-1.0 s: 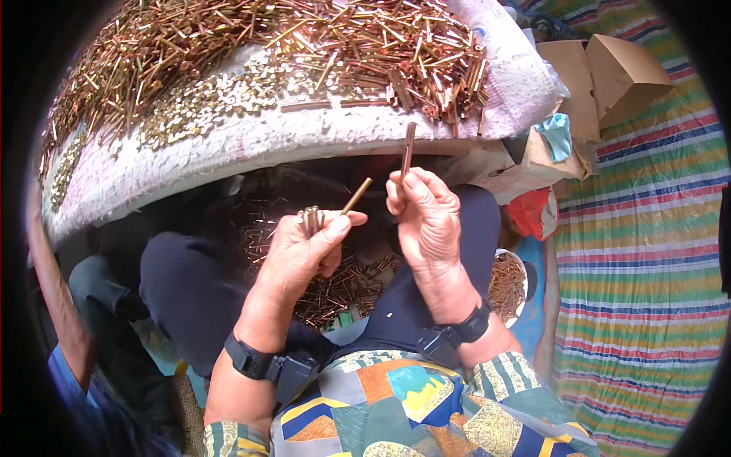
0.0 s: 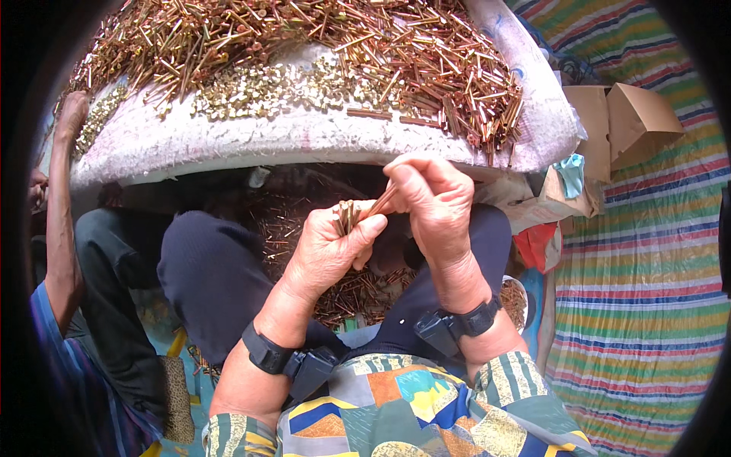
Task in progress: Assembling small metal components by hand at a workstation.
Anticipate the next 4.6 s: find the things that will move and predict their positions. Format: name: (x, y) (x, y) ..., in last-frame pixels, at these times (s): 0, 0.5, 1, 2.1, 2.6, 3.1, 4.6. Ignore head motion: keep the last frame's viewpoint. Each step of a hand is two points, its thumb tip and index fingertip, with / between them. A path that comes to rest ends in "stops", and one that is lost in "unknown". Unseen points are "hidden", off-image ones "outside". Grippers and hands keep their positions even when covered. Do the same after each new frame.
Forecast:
bundle of brass rods: (346, 216) (280, 210) (281, 207) (323, 220) (322, 221) hidden (331, 223)
brass rod: (375, 208) (317, 181) (327, 178) (375, 204) (374, 208) (378, 210) (338, 221)
copper sleeve: (385, 198) (319, 177) (329, 175) (377, 202) (376, 206) (380, 209) hidden
left hand: (386, 221)/(392, 211) (305, 198)/(315, 219) (309, 194)/(325, 203) (358, 214)/(364, 221) (360, 222)/(364, 228) unknown
right hand: (399, 169)/(392, 170) (356, 108)/(364, 103) (368, 115)/(364, 113) (387, 189)/(406, 206) (390, 187)/(409, 208) (392, 192)/(400, 206) (345, 222)/(344, 220)

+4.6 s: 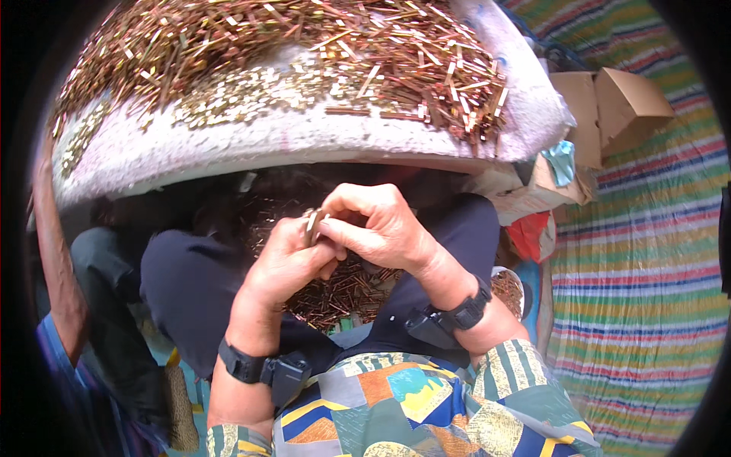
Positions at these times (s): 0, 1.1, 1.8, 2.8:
bundle of brass rods: (312, 225) (311, 216) (283, 224) (235, 217)
brass rod: hidden (373, 209) (349, 216) (299, 185)
copper sleeve: hidden (462, 173) (357, 210) (303, 181)
left hand: (341, 242)/(341, 251) (352, 223)/(357, 230) (330, 231)/(340, 228) (276, 207)/(289, 206)
right hand: (325, 223)/(324, 221) (474, 177)/(469, 166) (374, 205)/(371, 200) (333, 115)/(324, 112)

